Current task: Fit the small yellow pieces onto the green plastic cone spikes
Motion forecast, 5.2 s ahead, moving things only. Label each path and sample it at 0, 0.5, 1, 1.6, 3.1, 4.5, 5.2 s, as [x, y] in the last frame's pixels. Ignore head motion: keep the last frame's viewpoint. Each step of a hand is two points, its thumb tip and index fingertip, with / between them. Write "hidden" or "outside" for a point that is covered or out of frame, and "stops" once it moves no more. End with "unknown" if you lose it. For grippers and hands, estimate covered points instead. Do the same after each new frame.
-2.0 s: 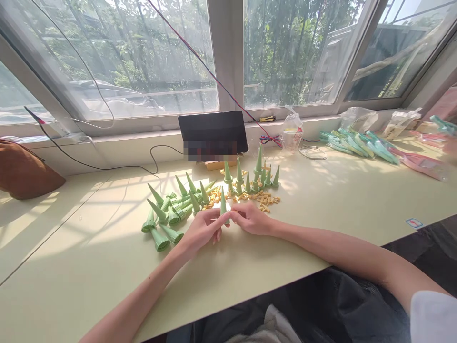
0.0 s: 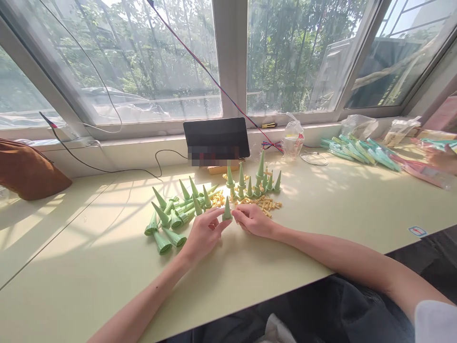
left hand: [231, 220]/[231, 218] [233, 220]/[230, 226] [230, 220]/[229, 226] [230, 218]/[232, 213] [230, 217]/[234, 212] [231, 219]/[232, 220] [230, 216]/[233, 231]
right hand: [231, 211]/[242, 223] [233, 210]/[243, 223] [232, 216]/[241, 224] [232, 211]/[241, 222] [235, 208]/[242, 223] [235, 209]/[246, 221] [237, 218]/[247, 226]

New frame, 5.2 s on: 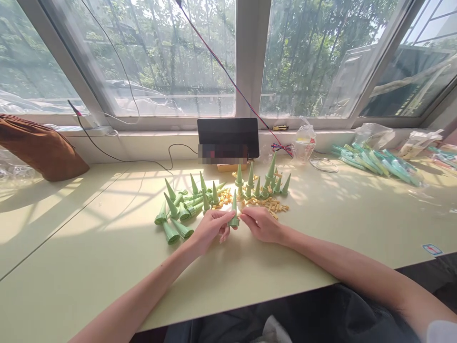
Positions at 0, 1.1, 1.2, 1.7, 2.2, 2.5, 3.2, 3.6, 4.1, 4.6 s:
left hand: [237, 214]/[238, 228] [239, 216]/[245, 216] [240, 217]/[243, 220] [240, 217]/[238, 230] [239, 216]/[234, 229] [242, 219]/[238, 230] [241, 218]/[238, 224] [242, 220]/[243, 215] [242, 221]/[239, 220] [242, 222]/[244, 218]

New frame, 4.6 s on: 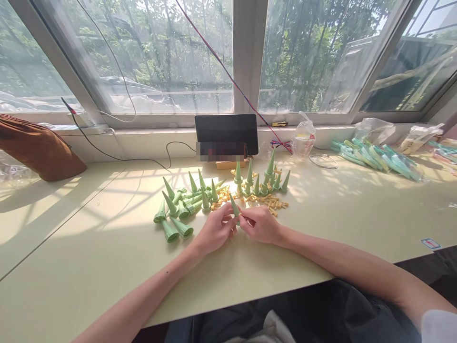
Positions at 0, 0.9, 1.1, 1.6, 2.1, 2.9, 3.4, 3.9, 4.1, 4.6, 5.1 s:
green plastic cone spike: [236, 209] [235, 210] [233, 208] [231, 208] [229, 208] [227, 219] [226, 218] [226, 220] [226, 221] stops
left hand: [242, 219]/[244, 215] [239, 220]/[246, 212] [237, 215]/[241, 209] [234, 211]/[233, 214] [233, 210]/[229, 200] [227, 209]/[229, 211] [226, 205]/[228, 206] [227, 205]/[228, 207] [228, 206]/[228, 208] [229, 208]/[230, 211] [230, 210]/[230, 213]
right hand: [242, 218]/[252, 227] [240, 221]/[248, 229] [238, 218]/[249, 224] [238, 214]/[244, 221] [238, 216]/[237, 215] [239, 214]/[238, 218] [239, 214]/[250, 222] [250, 200]/[250, 206] [252, 201]/[253, 202] [252, 200]/[254, 197] [251, 201]/[253, 201]

